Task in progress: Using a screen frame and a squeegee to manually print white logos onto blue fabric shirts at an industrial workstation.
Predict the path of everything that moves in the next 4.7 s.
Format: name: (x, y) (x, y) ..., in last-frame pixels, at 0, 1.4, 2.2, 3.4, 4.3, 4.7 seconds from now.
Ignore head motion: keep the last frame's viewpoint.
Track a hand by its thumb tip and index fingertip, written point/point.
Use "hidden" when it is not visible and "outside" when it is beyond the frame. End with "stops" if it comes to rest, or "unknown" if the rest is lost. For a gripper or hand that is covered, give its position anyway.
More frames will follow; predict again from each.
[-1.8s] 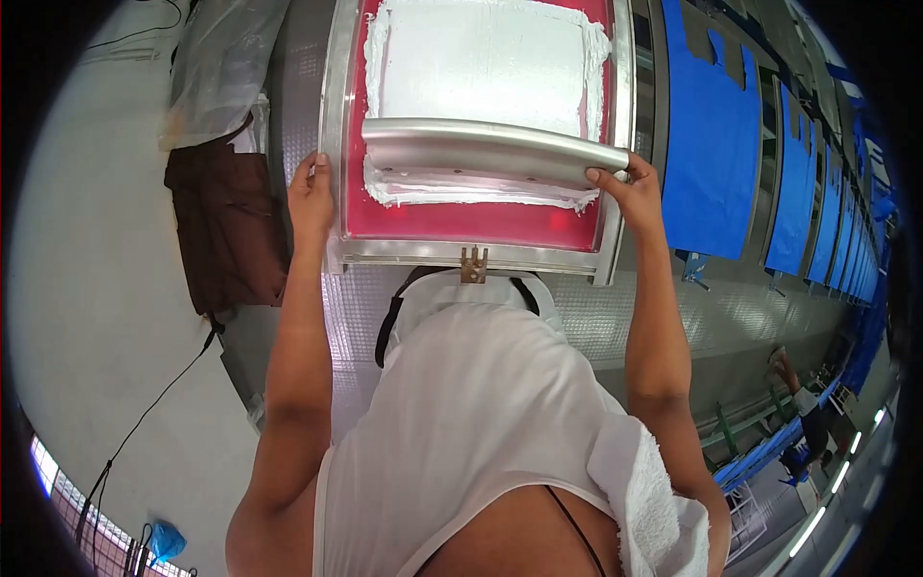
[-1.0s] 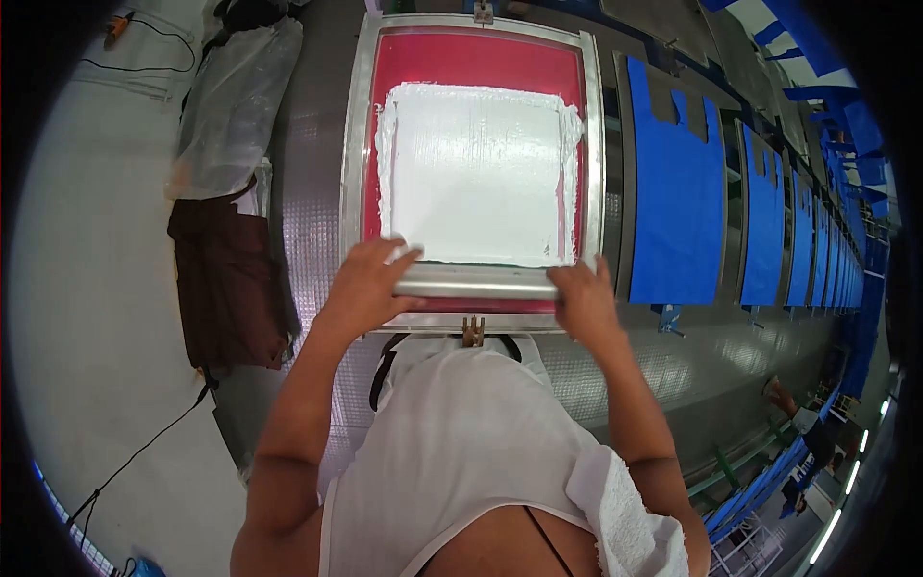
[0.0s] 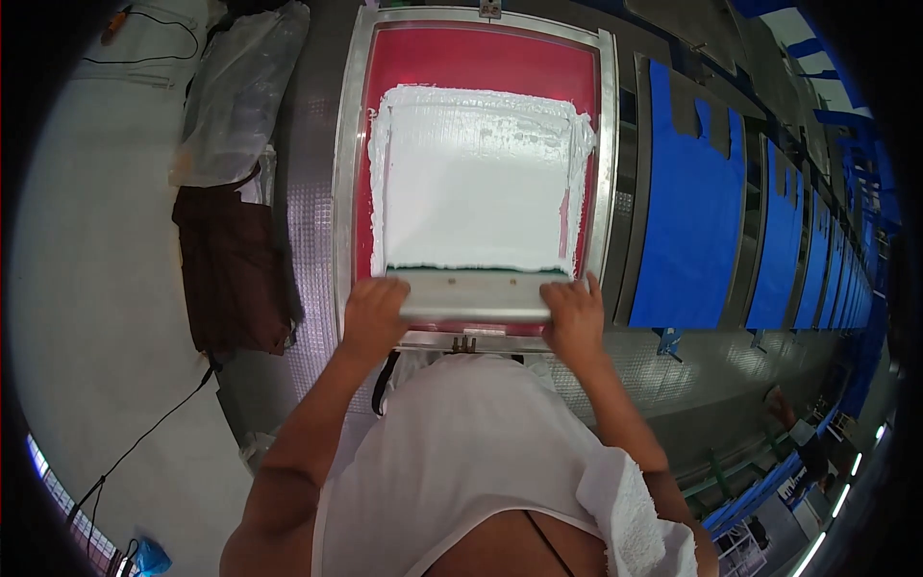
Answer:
aluminum screen printing frame with red mesh: (476, 173) (476, 173) (466, 176) (467, 175) (678, 229) (682, 225)
metal-handled squeegee: (475, 296) (473, 277) (465, 84) (469, 276) (674, 284) (680, 267)
left hand: (402, 309)/(406, 287) (398, 289)/(403, 265) (462, 367)/(461, 369) (451, 348)/(438, 363) (561, 272)/(540, 253) (569, 265)/(550, 250)
right hand: (559, 314)/(547, 290) (558, 299)/(544, 275) (564, 93)/(540, 70) (560, 293)/(565, 270) (727, 304)/(730, 291) (732, 285)/(733, 269)

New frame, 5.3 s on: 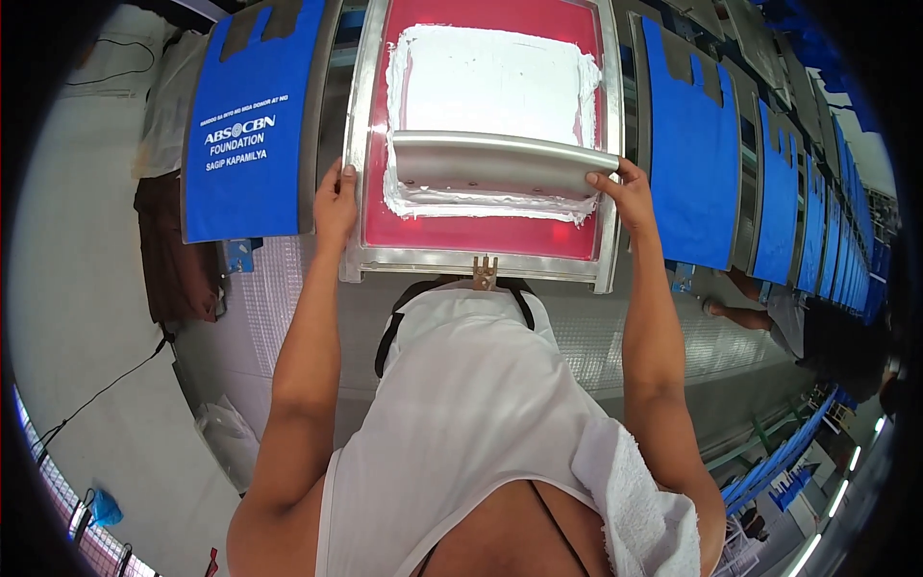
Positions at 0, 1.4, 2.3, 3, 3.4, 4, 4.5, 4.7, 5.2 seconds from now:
metal-handled squeegee: (500, 162) (497, 146) (497, 103) (488, 141) (496, 104) (488, 29) (482, 41) (458, 168) (484, 195)
left hand: (351, 167)/(343, 158) (419, 170)/(427, 140) (422, 114)/(418, 97) (410, 153)/(408, 129) (423, 113)/(425, 91) (469, 292)/(459, 306) (494, 282)/(491, 306) (484, 275)/(482, 300) (466, 268)/(454, 288)
right hand: (590, 177)/(592, 161) (581, 174)/(570, 156) (587, 132)/(574, 112) (585, 162)/(566, 140) (581, 130)/(566, 107) (574, 45)/(560, 28) (565, 57)/(539, 36) (549, 176)/(526, 150) (578, 213)/(580, 191)

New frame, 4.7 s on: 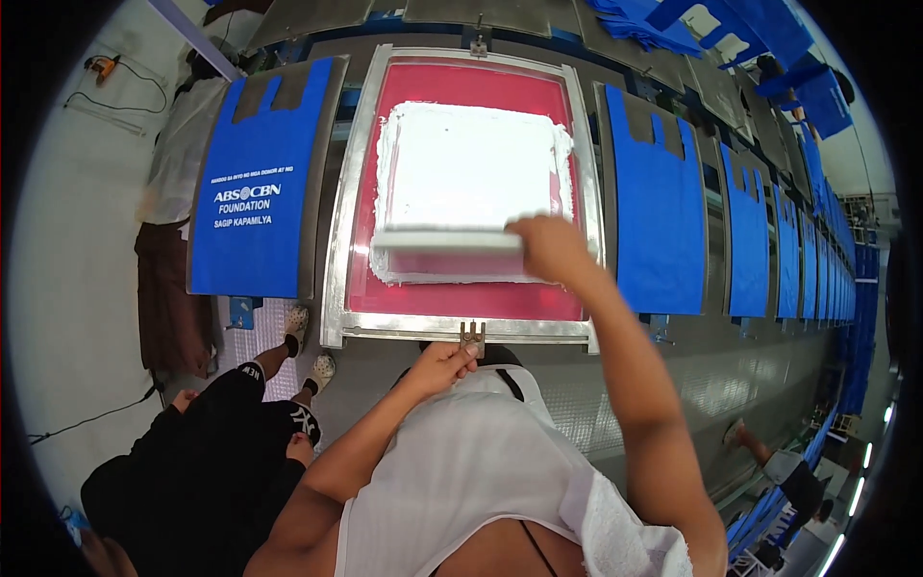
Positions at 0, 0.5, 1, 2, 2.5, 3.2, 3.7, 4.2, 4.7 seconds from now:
aluminum screen printing frame with red mesh: (469, 188) (473, 189) (498, 196) (657, 218) stops
metal-handled squeegee: (451, 245) (474, 270) (501, 248) (664, 263) (661, 267) (676, 216) (671, 312) (665, 186) (657, 240)
left hand: (475, 345)/(473, 369) (458, 341)/(446, 360) (345, 248)/(335, 241) (574, 251)/(555, 241) (573, 254)/(555, 243) (638, 217)/(646, 197) (628, 324)/(637, 300) (636, 189)/(629, 175) (617, 245)/(621, 226)
right hand: (533, 251)/(512, 227) (561, 284)/(562, 263) (581, 264)/(580, 251) (712, 278)/(710, 265) (709, 280)/(707, 269) (710, 241)/(706, 228) (707, 322)/(702, 306) (701, 211)/(693, 195) (695, 260)/(688, 243)

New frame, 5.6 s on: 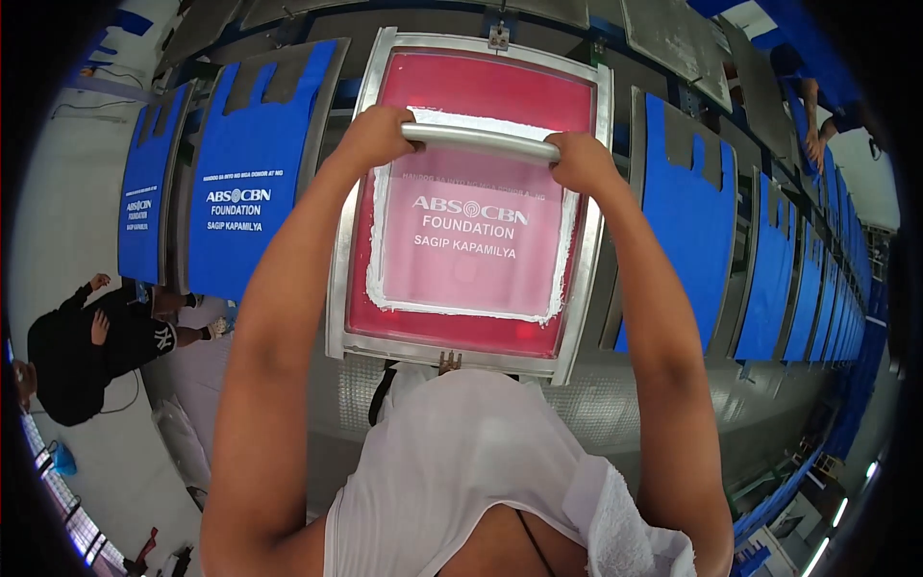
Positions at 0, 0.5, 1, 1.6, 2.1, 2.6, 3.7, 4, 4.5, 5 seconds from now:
aluminum screen printing frame with red mesh: (472, 201) (470, 203) (479, 201) (457, 202) (482, 216) (670, 259) (669, 251) stops
metal-handled squeegee: (479, 143) (468, 121) (460, 179) (453, 307) (480, 273) (668, 315) (664, 298) (668, 345) (672, 248) (662, 334)
left hand: (416, 150)/(411, 129) (448, 380)/(444, 388) (462, 382)/(456, 400) (447, 366)/(435, 383) (327, 265)/(324, 253) (565, 294)/(546, 275) (570, 284)/(546, 266) (634, 340)/(636, 320) (630, 250)/(644, 231) (616, 341)/(628, 324)
right hand: (562, 168)/(549, 152) (552, 136)/(539, 110) (538, 201)/(515, 173) (548, 326)/(550, 304) (566, 297)/(568, 282) (717, 339)/(720, 325) (710, 322)/(710, 309) (704, 352)/(704, 341) (706, 268)/(703, 257) (700, 343)/(697, 329)

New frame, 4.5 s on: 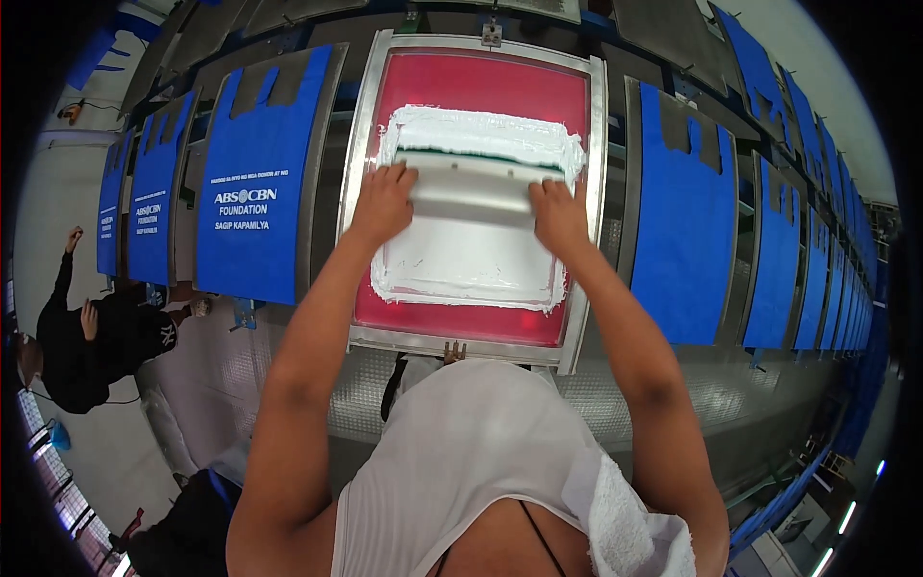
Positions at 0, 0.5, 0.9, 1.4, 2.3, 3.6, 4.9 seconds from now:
aluminum screen printing frame with red mesh: (473, 192) (473, 192) (473, 192) (473, 192) (473, 192) (478, 187) (676, 241)
metal-handled squeegee: (472, 186) (469, 294) (478, 184) (475, 155) (474, 121) (466, 316) (678, 289)
left hand: (405, 198)/(415, 172) (398, 302)/(405, 280) (407, 197)/(404, 177) (407, 171)/(408, 150) (412, 128)/(402, 108) (463, 354)/(456, 374) (573, 275)/(557, 263)
right hand: (550, 206)/(540, 192) (553, 308)/(540, 289) (566, 209)/(552, 192) (558, 179)/(545, 163) (562, 136)/(544, 118) (516, 333)/(504, 318) (725, 308)/(726, 293)

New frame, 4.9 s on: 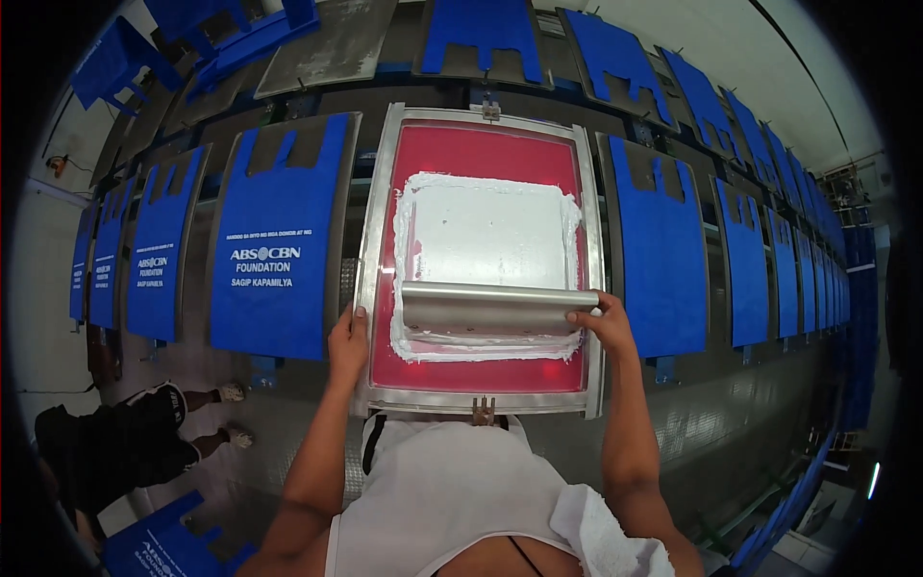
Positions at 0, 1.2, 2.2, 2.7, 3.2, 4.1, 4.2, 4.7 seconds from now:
metal-handled squeegee: (496, 307) (492, 304) (495, 361) (485, 216) (486, 234) (485, 188) (485, 175) (467, 172)
left hand: (359, 308)/(356, 301) (368, 303)/(355, 292) (428, 377)/(432, 351) (431, 231)/(424, 215) (428, 246)/(428, 228) (436, 198)/(428, 181) (433, 184)/(420, 162) (488, 413)/(487, 422)
right hand: (570, 316)/(572, 300) (565, 315)/(566, 298) (571, 366)/(557, 346) (558, 238)/(546, 221) (555, 251)/(542, 235) (552, 202)/(539, 192) (557, 187)/(541, 176) (534, 178)/(516, 165)

